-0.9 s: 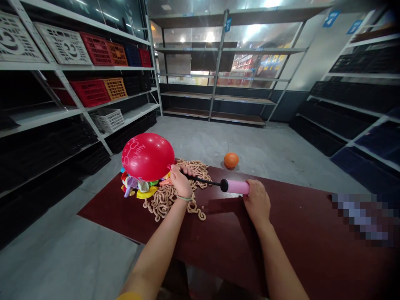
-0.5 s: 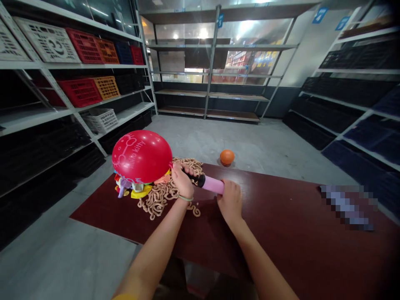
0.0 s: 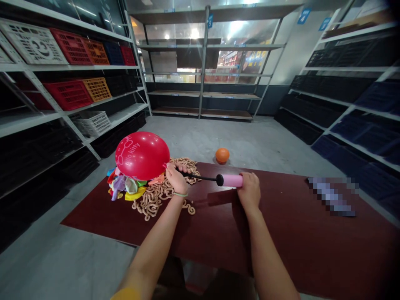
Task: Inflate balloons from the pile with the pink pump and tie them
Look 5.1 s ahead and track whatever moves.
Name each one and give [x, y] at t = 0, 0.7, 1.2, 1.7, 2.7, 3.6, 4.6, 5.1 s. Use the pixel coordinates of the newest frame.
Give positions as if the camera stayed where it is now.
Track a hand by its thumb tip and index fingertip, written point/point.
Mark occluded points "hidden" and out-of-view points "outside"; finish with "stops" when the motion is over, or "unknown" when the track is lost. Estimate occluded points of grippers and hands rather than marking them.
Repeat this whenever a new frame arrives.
red Hello Kitty balloon: [143, 156] [133, 152] [138, 153] [129, 154] [131, 153] [127, 152] [116, 141] [65, 145]
pink hand pump: [228, 180] [215, 180] [202, 183] [201, 185] [197, 183] [207, 182] [185, 180] [190, 190]
left hand: [169, 161]/[174, 167] [160, 161]/[167, 167] [168, 162]/[174, 169] [163, 162]/[169, 169] [167, 162]/[172, 169] [162, 161]/[168, 168] [150, 150]/[156, 157] [122, 142]/[130, 151]
right hand: [243, 183]/[239, 175] [228, 186]/[224, 177] [218, 190]/[213, 179] [217, 191]/[213, 181] [213, 192]/[208, 181] [223, 189]/[218, 179] [194, 193]/[193, 175] [200, 199]/[197, 183]

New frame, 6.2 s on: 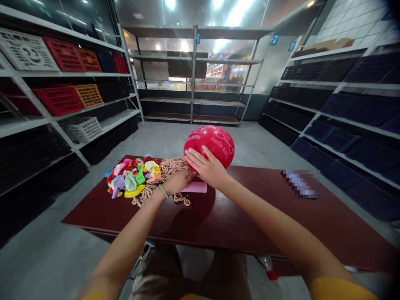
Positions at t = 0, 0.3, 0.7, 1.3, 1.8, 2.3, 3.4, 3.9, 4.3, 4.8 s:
red Hello Kitty balloon: [209, 148] [211, 142] [215, 136] [181, 136] [145, 143] [164, 139] [224, 167] [227, 173] [222, 168] [210, 154]
short beige string: hidden hidden hidden hidden hidden [197, 161] [185, 142] [194, 151] [196, 151] [193, 158]
left hand: [195, 172]/[190, 175] [199, 173]/[192, 181] [185, 162]/[184, 173] [163, 157]/[165, 160] [153, 158]/[155, 161] [158, 153]/[161, 155] [190, 161]/[192, 164] [192, 159]/[193, 160] [195, 155]/[197, 158] [191, 151]/[192, 157]
right hand: [197, 169]/[182, 159] [200, 165]/[187, 156] [203, 163]/[189, 153] [192, 169]/[184, 165] [186, 168]/[187, 171] [200, 154]/[197, 155] [183, 124]/[182, 126] [194, 143]/[191, 141] [199, 142]/[196, 145] [203, 146]/[199, 147]

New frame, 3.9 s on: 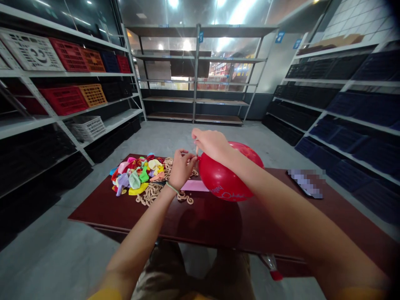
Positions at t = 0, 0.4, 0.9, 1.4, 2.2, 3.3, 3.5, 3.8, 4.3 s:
red Hello Kitty balloon: [231, 172] [225, 167] [213, 153] [200, 136] [196, 132] [204, 158] [200, 159] [199, 160] [203, 159]
short beige string: [198, 150] [200, 150] [197, 156] [195, 149] [195, 151] [209, 155] [209, 156] [207, 158] [202, 166]
left hand: [195, 158]/[196, 158] [199, 153]/[201, 157] [195, 150]/[196, 156] [192, 146]/[193, 149] [193, 149]/[194, 154] [198, 154]/[198, 156] [196, 159]/[200, 156] [198, 168]/[204, 158] [202, 173]/[202, 173]
right hand: [197, 141]/[195, 139] [203, 141]/[199, 144] [207, 145]/[202, 146] [195, 161]/[201, 157] [200, 159]/[202, 157] [218, 156]/[220, 166] [218, 154]/[221, 166] [214, 158]/[206, 163] [209, 159]/[205, 168]

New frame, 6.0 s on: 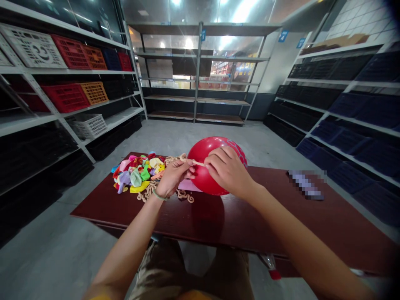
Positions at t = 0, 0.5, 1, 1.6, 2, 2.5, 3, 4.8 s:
red Hello Kitty balloon: [216, 166] [215, 160] [209, 154] [200, 134] [202, 138] [211, 145] [220, 155] [221, 118]
short beige string: [196, 163] [195, 165] [193, 165] [191, 162] [193, 165] [198, 164] [199, 163] [210, 159]
left hand: [193, 162]/[194, 166] [199, 167]/[197, 167] [198, 165]/[195, 166] [191, 160]/[191, 161] [197, 163]/[195, 162] [200, 163]/[199, 163] [200, 160]/[200, 162] [207, 163]/[212, 158]
right hand: [208, 164]/[206, 166] [202, 161]/[200, 161] [201, 162]/[204, 165] [198, 161]/[200, 164] [200, 163]/[200, 163] [209, 162]/[208, 166] [211, 164]/[209, 158] [227, 144]/[248, 131]

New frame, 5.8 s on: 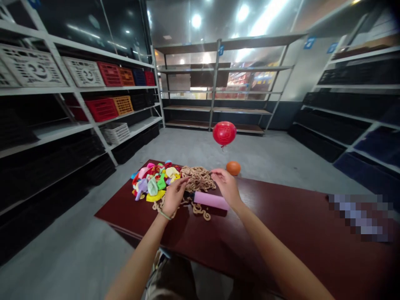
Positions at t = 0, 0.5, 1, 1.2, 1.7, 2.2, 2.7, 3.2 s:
bright green balloon: [161, 182] [161, 182] [161, 182] [166, 181] [199, 185] [205, 178] [186, 167] [171, 174]
left hand: [185, 182]/[188, 178] [150, 188]/[153, 185] [151, 188]/[154, 186] [152, 188]/[155, 186] [204, 192]/[211, 197] [205, 181]/[208, 183] [191, 171]/[187, 168] [176, 173]/[166, 166]
right hand: [213, 173]/[212, 172] [169, 180]/[165, 180] unknown

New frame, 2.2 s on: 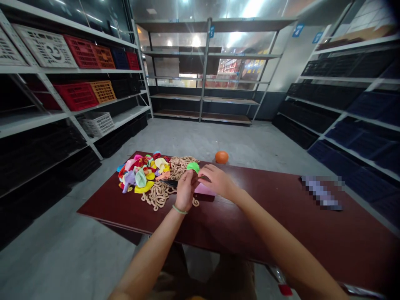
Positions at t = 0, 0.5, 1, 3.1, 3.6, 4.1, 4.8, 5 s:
pink hand pump: [202, 189] [191, 186] [196, 186] [197, 184] stops
bright green balloon: [193, 167] [173, 158] [159, 165] [165, 167] [167, 164] [138, 149] [147, 143] [131, 144]
left hand: [193, 170]/[196, 172] [179, 161]/[175, 158] [164, 163]/[153, 157] [173, 159]/[178, 162] [173, 156]/[179, 162] [150, 150]/[157, 156] [159, 148]/[164, 154] [143, 143]/[150, 149]
right hand: [199, 179]/[199, 179] [200, 190]/[196, 180] [207, 195]/[202, 182] [203, 192]/[204, 180] [203, 193]/[204, 178] [205, 193]/[204, 178] [208, 192]/[206, 179] [210, 192]/[206, 179]

